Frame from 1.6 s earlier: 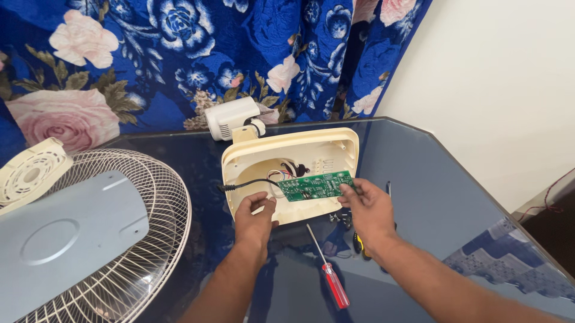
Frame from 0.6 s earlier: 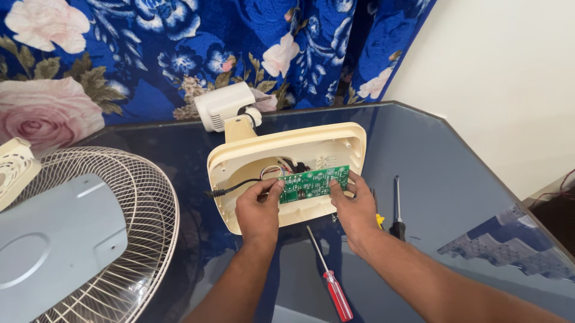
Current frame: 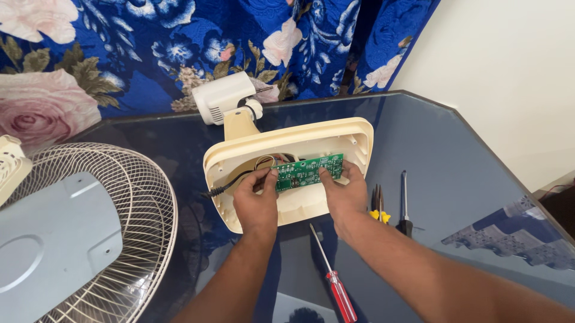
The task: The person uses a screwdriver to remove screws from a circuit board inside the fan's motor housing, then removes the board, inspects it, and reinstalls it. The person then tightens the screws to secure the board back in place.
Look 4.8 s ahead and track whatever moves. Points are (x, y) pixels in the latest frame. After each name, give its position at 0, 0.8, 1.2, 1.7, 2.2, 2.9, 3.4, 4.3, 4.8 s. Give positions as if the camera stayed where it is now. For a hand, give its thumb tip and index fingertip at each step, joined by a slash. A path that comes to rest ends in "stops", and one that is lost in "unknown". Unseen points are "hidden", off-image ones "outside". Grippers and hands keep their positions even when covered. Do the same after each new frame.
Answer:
right hand: (321, 171)/(336, 163) (311, 166)/(332, 167) (310, 161)/(333, 165) (315, 159)/(334, 165) (324, 165)/(340, 167) (322, 160)/(339, 164) (321, 157)/(337, 164) (319, 156)/(335, 165) (334, 155)/(335, 164)

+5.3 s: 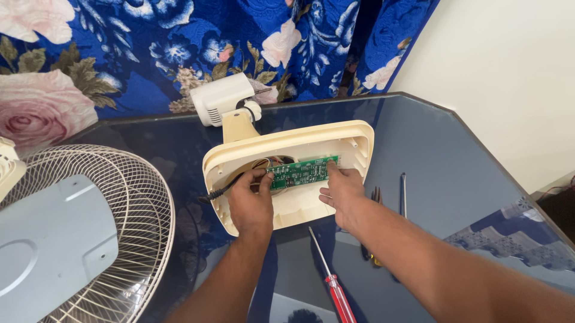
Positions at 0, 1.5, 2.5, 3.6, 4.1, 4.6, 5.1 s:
green circuit board: (303, 172) (307, 170) (307, 170) (314, 167) (318, 168) stops
small silver screw: hidden hidden (252, 276) (343, 173) (338, 162) stops
left hand: (270, 176)/(266, 175) (246, 238)/(245, 245) (242, 277)/(238, 268) (319, 176)/(312, 159) (308, 169)/(318, 159) (308, 168)/(320, 161) (312, 168)/(320, 163)
right hand: (331, 163)/(334, 171) (289, 270)/(291, 264) (255, 279)/(257, 270) (344, 173)/(344, 174) (338, 165)/(338, 164) (339, 160)/(338, 163) (339, 160)/(340, 162)

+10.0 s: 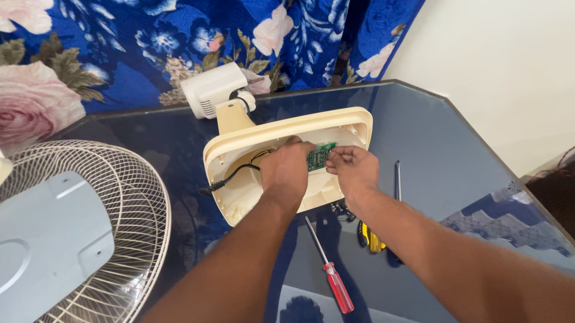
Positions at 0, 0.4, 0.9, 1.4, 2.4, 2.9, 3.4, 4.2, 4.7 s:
green circuit board: (313, 158) (317, 160) (320, 160) (327, 160) (330, 157) (329, 155) (328, 152) stops
small silver screw: (331, 151) (328, 166) (338, 152) hidden hidden hidden hidden hidden hidden
left hand: (299, 157)/(314, 148) (310, 161)/(314, 153) (316, 152)/(310, 154) (321, 153)/(314, 153) (315, 152)/(315, 152) (315, 152)/(315, 150) (313, 153)/(314, 150) (316, 149)/(314, 150) (318, 151)/(315, 151)
right hand: (330, 155)/(330, 152) (334, 161)/(336, 159) (334, 158)/(341, 152) (339, 151)/(341, 145) (340, 147)/(344, 145) (339, 147)/(341, 146) (337, 143)/(343, 145) (335, 138)/(344, 142) (332, 140)/(347, 140)

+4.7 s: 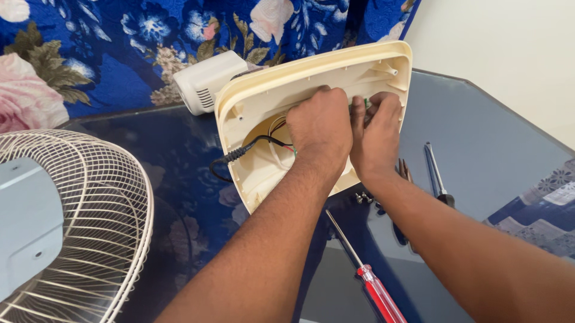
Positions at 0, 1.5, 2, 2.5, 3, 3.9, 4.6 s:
green circuit board: (351, 110) (357, 98) (366, 75) (364, 71) (364, 63) (363, 59) (362, 45)
cream fan base with motor housing: (311, 122) (312, 124) (312, 123) (306, 128) (304, 129) (305, 135) (314, 131)
left hand: (340, 113)/(335, 115) (330, 112)/(333, 112) (331, 111)/(334, 114) (324, 120)/(330, 120) (324, 120)/(331, 122) (324, 127)/(330, 127) (332, 144)/(336, 133)
right hand: (357, 99)/(375, 101) (359, 101)/(372, 101) (359, 100)/(365, 109) (360, 120)/(366, 121) (357, 115)/(362, 115) (353, 126)/(350, 126) (370, 213)/(363, 231)

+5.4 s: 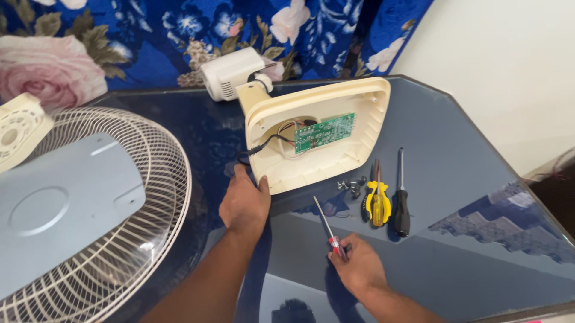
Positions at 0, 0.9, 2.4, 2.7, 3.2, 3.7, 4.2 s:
green circuit board: (324, 133) (324, 133) (333, 125) stops
cream fan base with motor housing: (316, 134) (295, 149) stops
red-handled screwdriver: (334, 241) (356, 206) (364, 181) (363, 181) (367, 179) (375, 170) (371, 175)
left hand: (265, 179)/(243, 173) (232, 181)/(224, 183) (341, 152)/(338, 148) (340, 153)/(337, 149) (341, 151)/(339, 147) stops
right hand: (330, 255)/(342, 251) (345, 206)/(346, 211) (349, 184)/(349, 176) (347, 185)/(348, 176) (344, 187)/(345, 174) (355, 180)/(360, 161) (367, 177)/(354, 172)

